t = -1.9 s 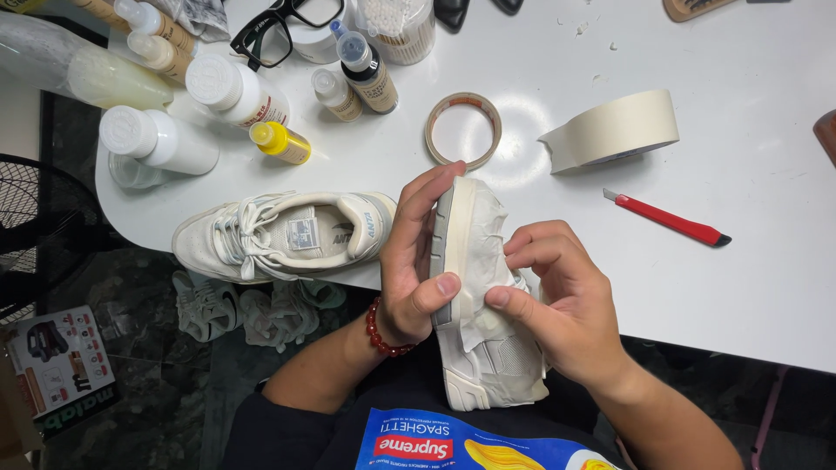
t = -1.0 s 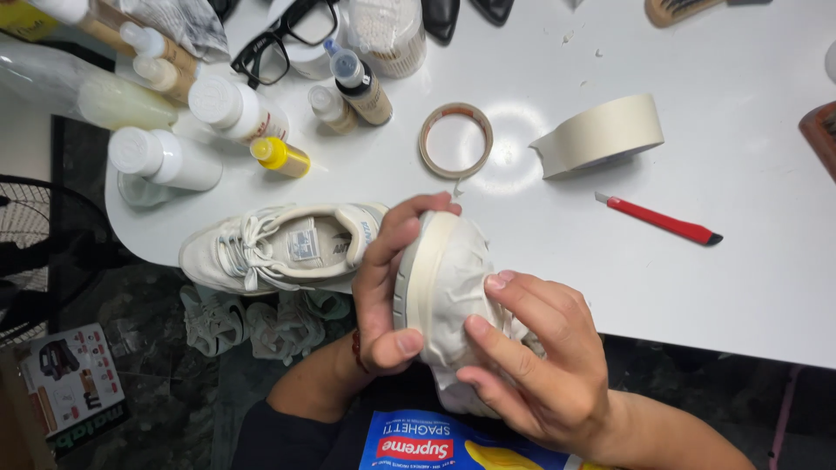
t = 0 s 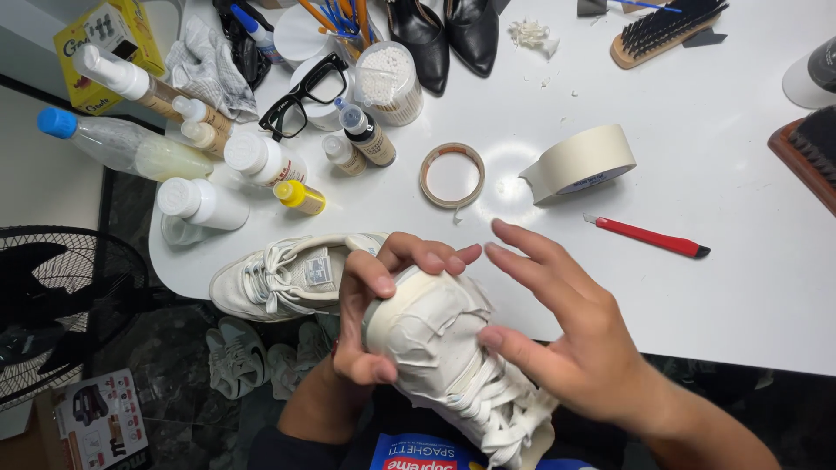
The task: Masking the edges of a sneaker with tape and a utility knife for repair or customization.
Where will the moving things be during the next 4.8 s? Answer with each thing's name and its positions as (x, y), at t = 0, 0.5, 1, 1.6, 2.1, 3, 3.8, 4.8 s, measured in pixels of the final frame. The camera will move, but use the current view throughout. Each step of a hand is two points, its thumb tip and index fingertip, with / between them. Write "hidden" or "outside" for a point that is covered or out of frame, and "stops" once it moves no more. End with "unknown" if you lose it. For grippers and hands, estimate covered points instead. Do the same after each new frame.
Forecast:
white sneaker with masking tape: (451, 363) (489, 366) (498, 367) (508, 364) (503, 368) (492, 361) stops
left hand: (403, 371)/(400, 286) (403, 310)/(430, 271) (461, 289)/(459, 273) (467, 308)/(475, 242) (465, 301)/(477, 265) (467, 362)/(411, 301) (472, 367)/(416, 313) (466, 353)/(425, 315)
right hand: (493, 328)/(506, 250) (518, 292)/(490, 267) (529, 302)/(497, 291) (548, 310)/(513, 297) (515, 334)/(510, 294) (560, 355)/(548, 310) (572, 352)/(559, 312) (573, 351)/(559, 305)

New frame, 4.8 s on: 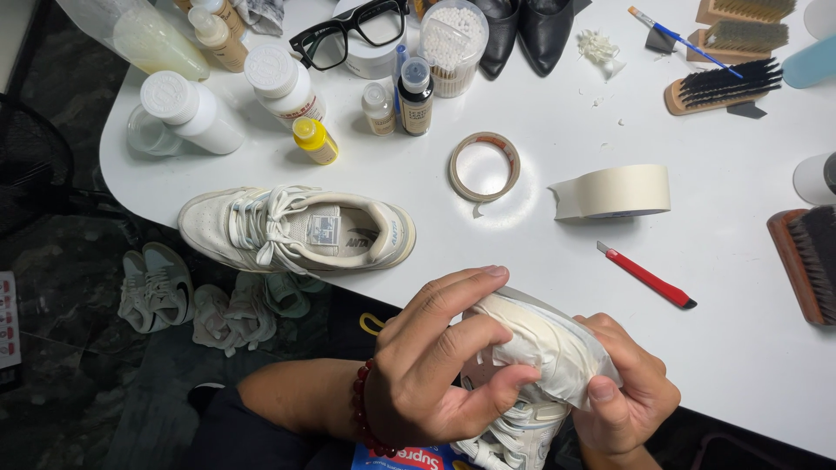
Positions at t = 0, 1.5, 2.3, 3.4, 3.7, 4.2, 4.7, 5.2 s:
white sneaker with masking tape: (533, 379) (526, 379) (526, 375) (522, 373) (523, 369) (518, 368) (527, 365) (525, 362)
left hand: (536, 373)/(494, 321) (511, 356)/(510, 326) (518, 358)/(518, 322) (523, 385)/(483, 308) (534, 374)/(501, 315) (544, 383)/(536, 337) (535, 391)/(506, 317) (548, 391)/(529, 323)
right hand: (597, 378)/(581, 327) (564, 375)/(565, 322) (561, 368)/(564, 318) (552, 370)/(554, 321) (555, 367)/(557, 319) (552, 368)/(558, 311) (556, 374)/(555, 311) (552, 368)/(554, 308)

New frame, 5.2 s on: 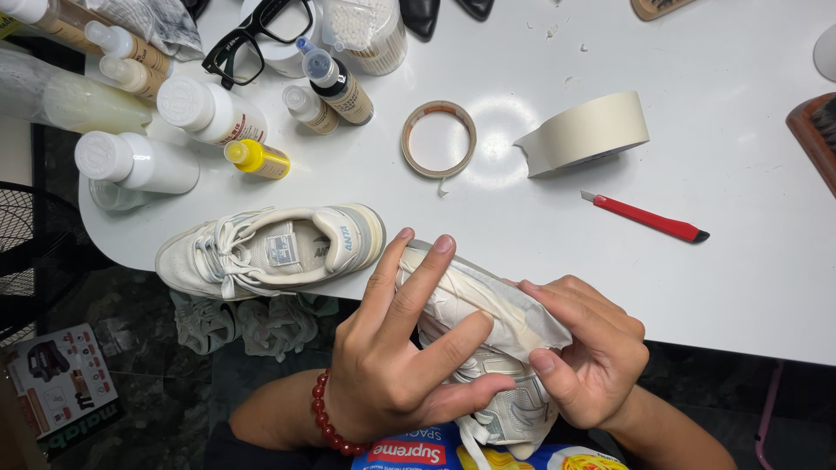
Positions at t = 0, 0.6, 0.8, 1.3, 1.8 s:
left hand: (517, 379)/(479, 312) (514, 397)/(505, 334) (507, 392)/(500, 330) (510, 382)/(502, 324) (485, 356)/(482, 285)
right hand: (531, 348)/(529, 279) (532, 344)/(529, 275) (539, 342)/(527, 275) (540, 340)/(525, 272) (545, 319)/(535, 260)

